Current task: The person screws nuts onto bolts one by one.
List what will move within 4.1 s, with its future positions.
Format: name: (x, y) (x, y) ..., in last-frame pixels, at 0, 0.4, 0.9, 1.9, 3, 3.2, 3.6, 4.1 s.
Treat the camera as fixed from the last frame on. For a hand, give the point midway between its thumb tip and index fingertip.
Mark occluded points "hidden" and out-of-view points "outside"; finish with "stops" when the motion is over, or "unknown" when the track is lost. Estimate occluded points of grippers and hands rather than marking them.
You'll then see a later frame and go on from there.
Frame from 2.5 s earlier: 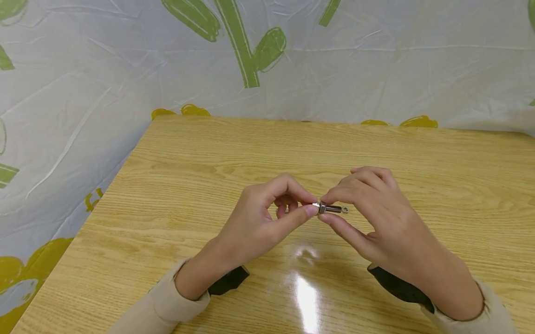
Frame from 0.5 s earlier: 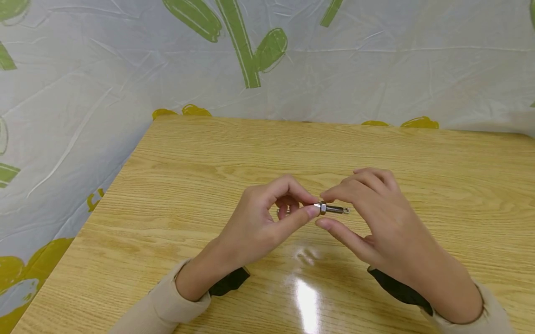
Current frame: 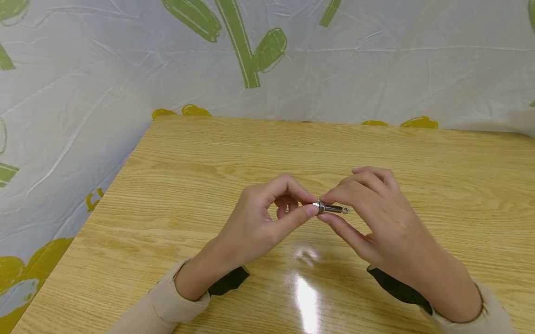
silver bolt: (329, 208) (328, 208) (329, 208) (329, 208) (284, 181) (282, 188) (280, 199) (279, 205)
silver hex nut: (322, 207) (323, 207) (321, 207) (322, 208) (281, 181) (278, 188) (277, 197) (275, 205)
left hand: (324, 208) (325, 211) (325, 208) (323, 210) (287, 183) (285, 188) (284, 198) (279, 204)
right hand: (331, 213) (333, 213) (331, 212) (329, 212) (337, 196) (337, 196) (336, 195) (339, 200)

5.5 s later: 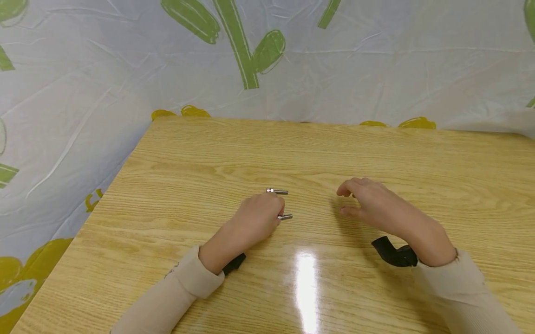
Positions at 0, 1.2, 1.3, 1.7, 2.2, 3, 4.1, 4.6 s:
silver bolt: (285, 217) (314, 201) (315, 199) (317, 200) (315, 198) (312, 192) (318, 196) (316, 198)
silver hex nut: (343, 209) (343, 209) (343, 209) (342, 209) (343, 210) (344, 201) (333, 197) (332, 201)
left hand: (288, 219) (314, 205) (316, 203) (317, 203) (315, 201) (313, 194) (316, 198) (315, 201)

